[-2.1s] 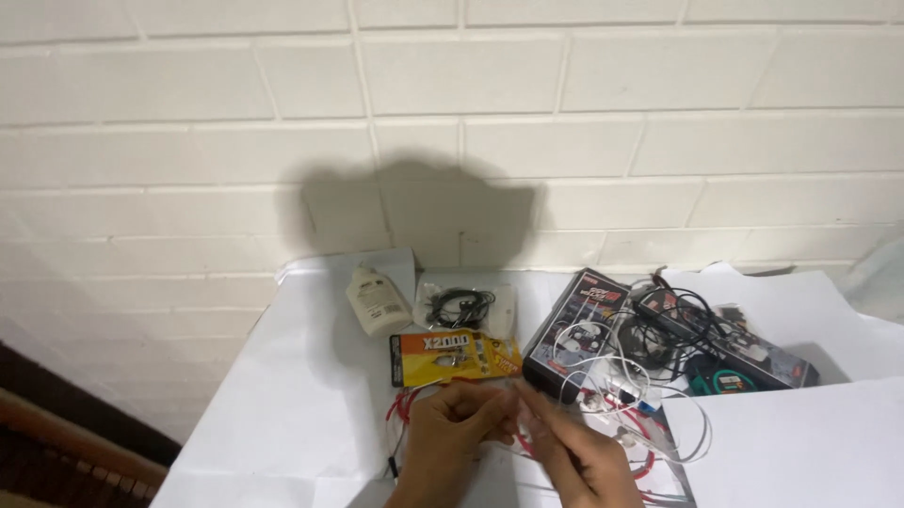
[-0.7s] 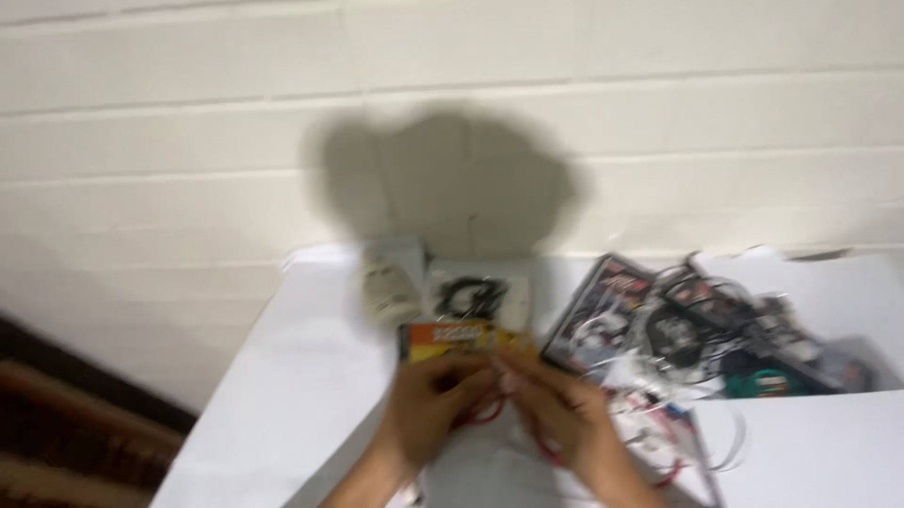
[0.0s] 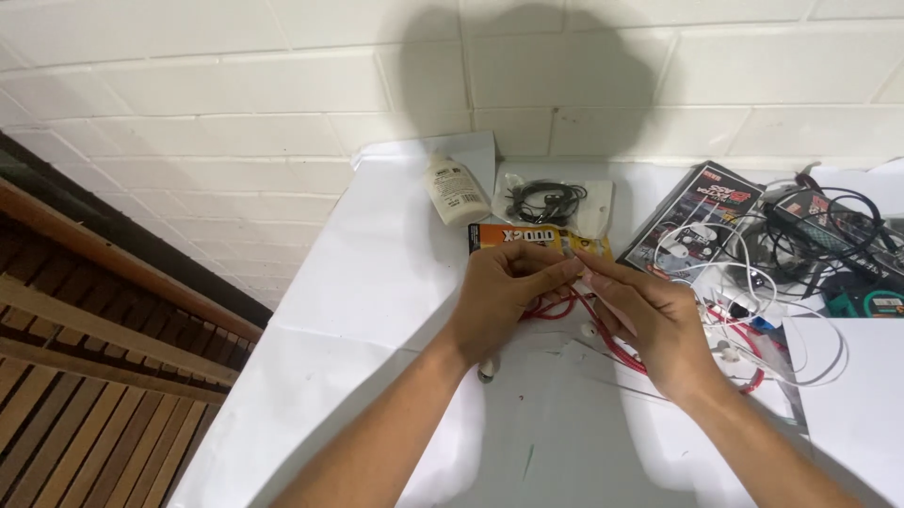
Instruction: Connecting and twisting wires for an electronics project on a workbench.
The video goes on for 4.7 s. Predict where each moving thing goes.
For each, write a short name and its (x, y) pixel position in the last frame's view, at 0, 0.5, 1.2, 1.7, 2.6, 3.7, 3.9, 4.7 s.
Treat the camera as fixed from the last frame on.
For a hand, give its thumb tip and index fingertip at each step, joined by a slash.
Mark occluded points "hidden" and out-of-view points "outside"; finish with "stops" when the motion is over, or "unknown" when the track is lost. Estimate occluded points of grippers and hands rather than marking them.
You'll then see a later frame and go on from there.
left hand: (579, 267)/(569, 261) (579, 261)/(555, 237) (585, 276)/(568, 267) (591, 270)/(573, 259) (588, 258)/(570, 256) (579, 261)/(571, 257) (585, 263)/(578, 257) (586, 267)/(580, 261)

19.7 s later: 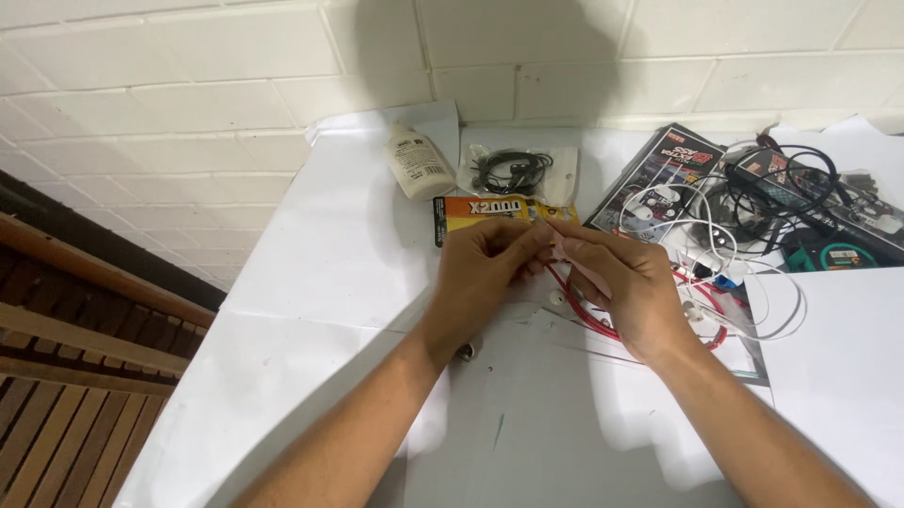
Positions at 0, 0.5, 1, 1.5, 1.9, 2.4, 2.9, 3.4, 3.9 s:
left hand: (549, 228)/(545, 231) (556, 238)/(552, 241) (550, 228)/(545, 231) (556, 241)/(552, 249) (547, 228)/(541, 234) (548, 229)/(544, 237) (553, 235)/(546, 241) stops

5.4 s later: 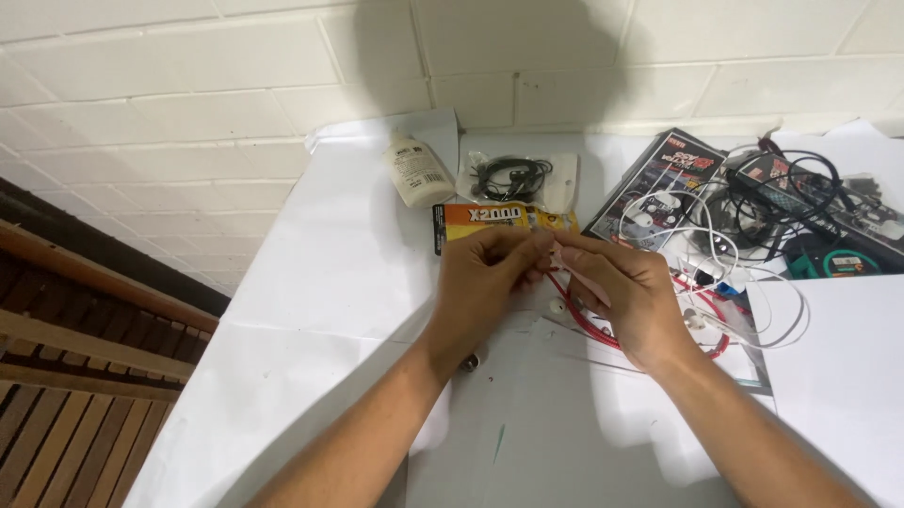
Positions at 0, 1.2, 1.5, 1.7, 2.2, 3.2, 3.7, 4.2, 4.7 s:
left hand: (548, 234)/(544, 238) (560, 245)/(540, 237) (563, 251)/(539, 240) (565, 248)/(536, 241) (549, 249)/(541, 238) (550, 238)/(538, 240) (573, 241)/(552, 237) (559, 240)/(547, 240) (560, 243)/(549, 239)

